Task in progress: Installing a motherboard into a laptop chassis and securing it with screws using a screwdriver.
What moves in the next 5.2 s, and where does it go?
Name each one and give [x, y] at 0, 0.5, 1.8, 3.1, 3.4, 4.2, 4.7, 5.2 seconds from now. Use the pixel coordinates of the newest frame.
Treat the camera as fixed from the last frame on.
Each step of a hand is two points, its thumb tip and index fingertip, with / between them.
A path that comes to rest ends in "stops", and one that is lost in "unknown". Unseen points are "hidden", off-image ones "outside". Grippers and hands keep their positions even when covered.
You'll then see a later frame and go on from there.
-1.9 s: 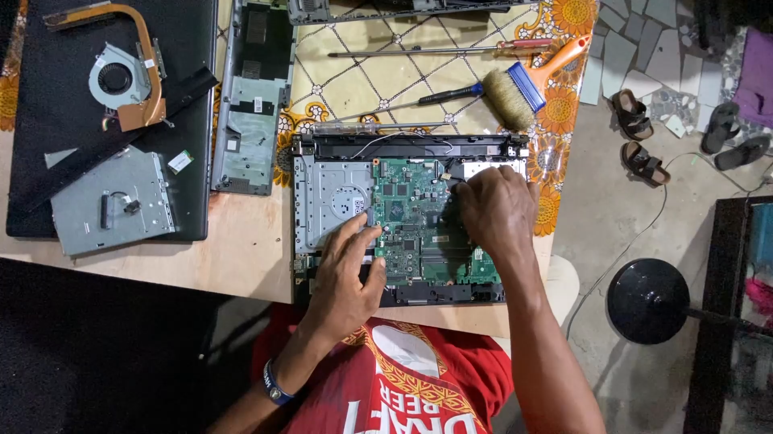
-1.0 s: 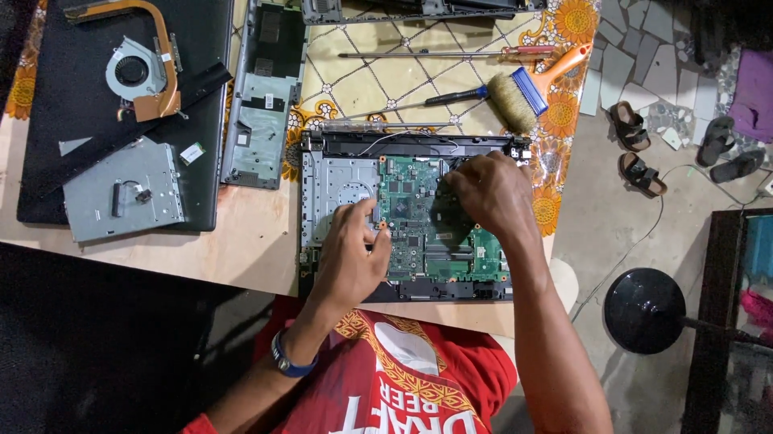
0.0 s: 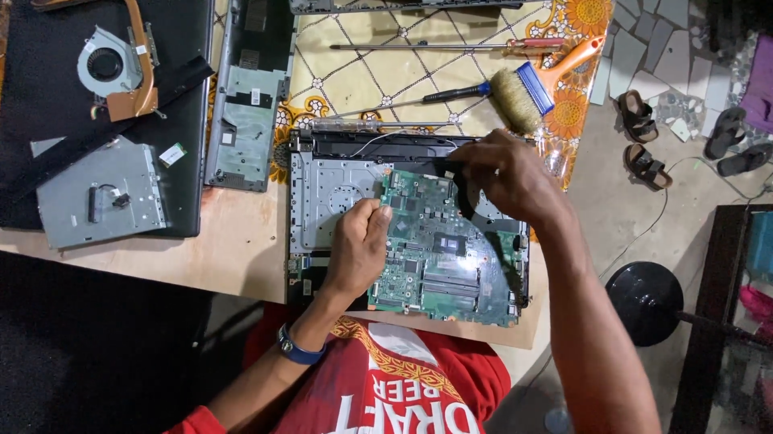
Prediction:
left hand: [380, 203]/[385, 229] [386, 203]/[390, 230] [382, 207]/[392, 226] [383, 206]/[391, 225] [385, 207]/[390, 226] [385, 208]/[390, 223] [384, 202]/[393, 220] [382, 196]/[392, 215]
right hand: [470, 167]/[449, 160] [449, 174]/[440, 173] [441, 180]/[435, 177] [440, 187]/[441, 188] [443, 191]/[448, 185] [469, 180]/[457, 176] [463, 211]/[455, 197] [459, 212]/[455, 198]

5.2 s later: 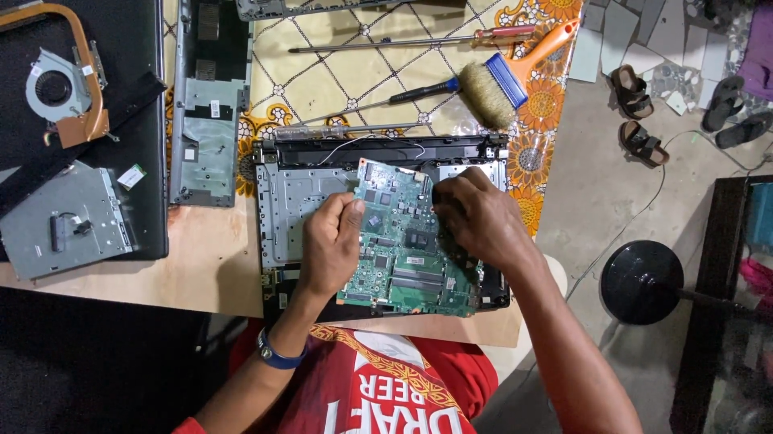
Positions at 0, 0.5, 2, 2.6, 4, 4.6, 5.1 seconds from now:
left hand: [356, 198]/[368, 216] [356, 193]/[367, 214] [362, 197]/[372, 215] [371, 201]/[374, 208] [364, 206]/[375, 198] stops
right hand: [441, 208]/[437, 193] [462, 179]/[455, 173] [445, 188]/[444, 178] [445, 194]/[444, 188] [443, 181]/[445, 186] [456, 182]/[454, 185] [458, 181]/[456, 186]

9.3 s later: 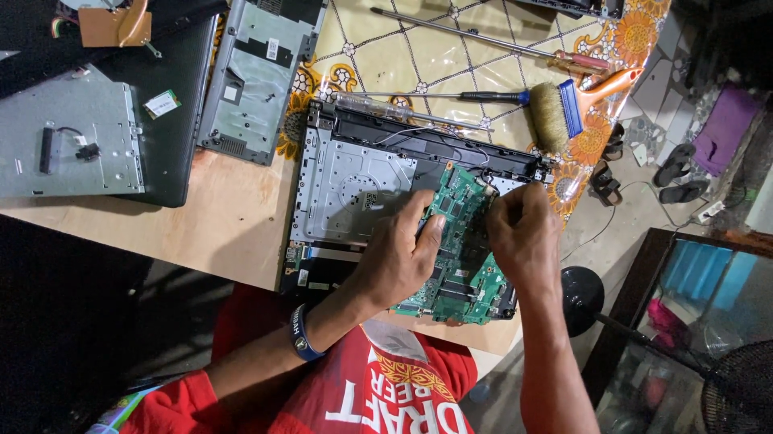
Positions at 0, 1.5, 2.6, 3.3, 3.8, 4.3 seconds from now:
left hand: [440, 219]/[437, 196] [439, 216]/[445, 197] [432, 213]/[421, 205] [415, 226]/[406, 178] [407, 229]/[401, 190] [409, 223]/[403, 189]
right hand: [504, 209]/[502, 208] [498, 205]/[490, 194] [514, 296]/[516, 281] [507, 280]/[520, 268] [493, 287]/[509, 279] [495, 285]/[510, 276]

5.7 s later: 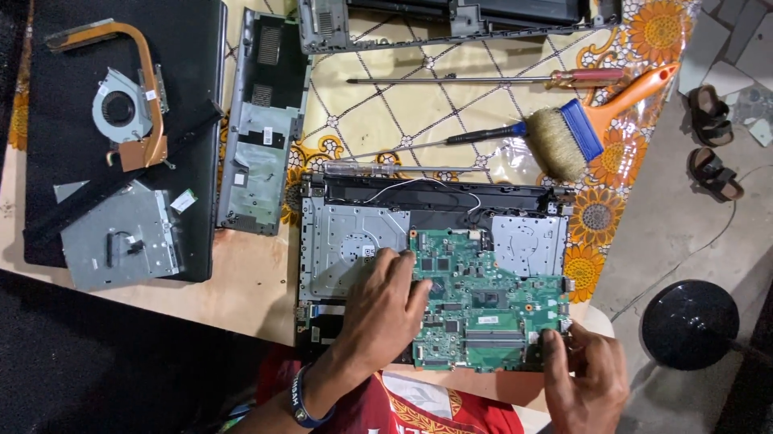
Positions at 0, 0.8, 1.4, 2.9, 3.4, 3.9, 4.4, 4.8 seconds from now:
green laptop motherboard: [481, 304] [467, 284] [476, 285] [498, 308] [489, 303] [487, 300] [486, 294] [496, 304]
left hand: [425, 283]/[415, 261] [416, 259]/[403, 235] [420, 269]/[404, 230] [486, 364]/[524, 335] [485, 355]/[508, 331] [484, 356]/[507, 333] [483, 352]/[508, 331] [464, 329]/[497, 311]
right hand: [550, 339]/[565, 336] [531, 319]/[550, 316] [545, 320]/[560, 306] [566, 385]/[576, 372] [564, 375]/[576, 368] [549, 361]/[554, 346] [547, 348]/[548, 342] [561, 358]/[560, 349]

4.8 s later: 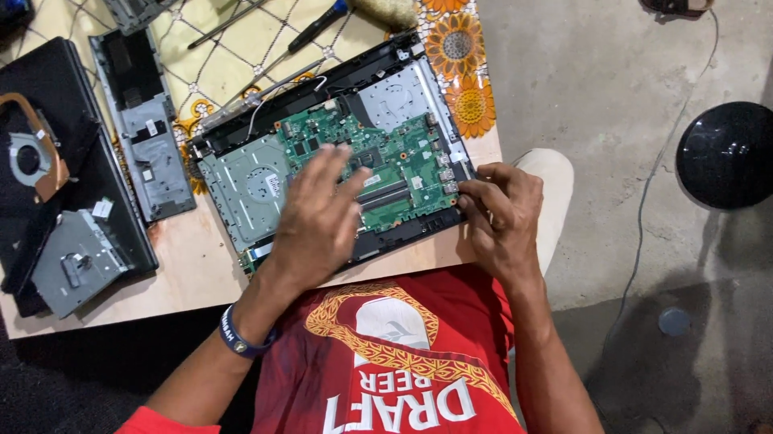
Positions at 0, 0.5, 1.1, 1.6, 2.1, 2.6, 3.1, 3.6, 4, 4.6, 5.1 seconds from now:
green laptop motherboard: [365, 165] [367, 163] [368, 160] [363, 141] [357, 142] [353, 135] [356, 146] [356, 156] [357, 158] stops
left hand: [352, 201]/[367, 171] [319, 203]/[298, 169] [306, 183]/[283, 154] [288, 151]/[283, 130] [281, 151]/[280, 135] [286, 152]/[282, 133] [298, 171]/[290, 149] [298, 179]/[297, 161] [299, 183]/[298, 165] [304, 182]/[301, 163] [317, 188]/[310, 171]
right hand: [463, 195]/[457, 187] [468, 188]/[462, 176] [476, 177]/[467, 164] [480, 160]/[471, 149] [462, 153]/[465, 140] [450, 150]/[450, 136] [441, 171]/[444, 152] [435, 171]/[444, 167] [437, 175]/[444, 170] [437, 177]/[444, 172] [433, 170]/[442, 166]

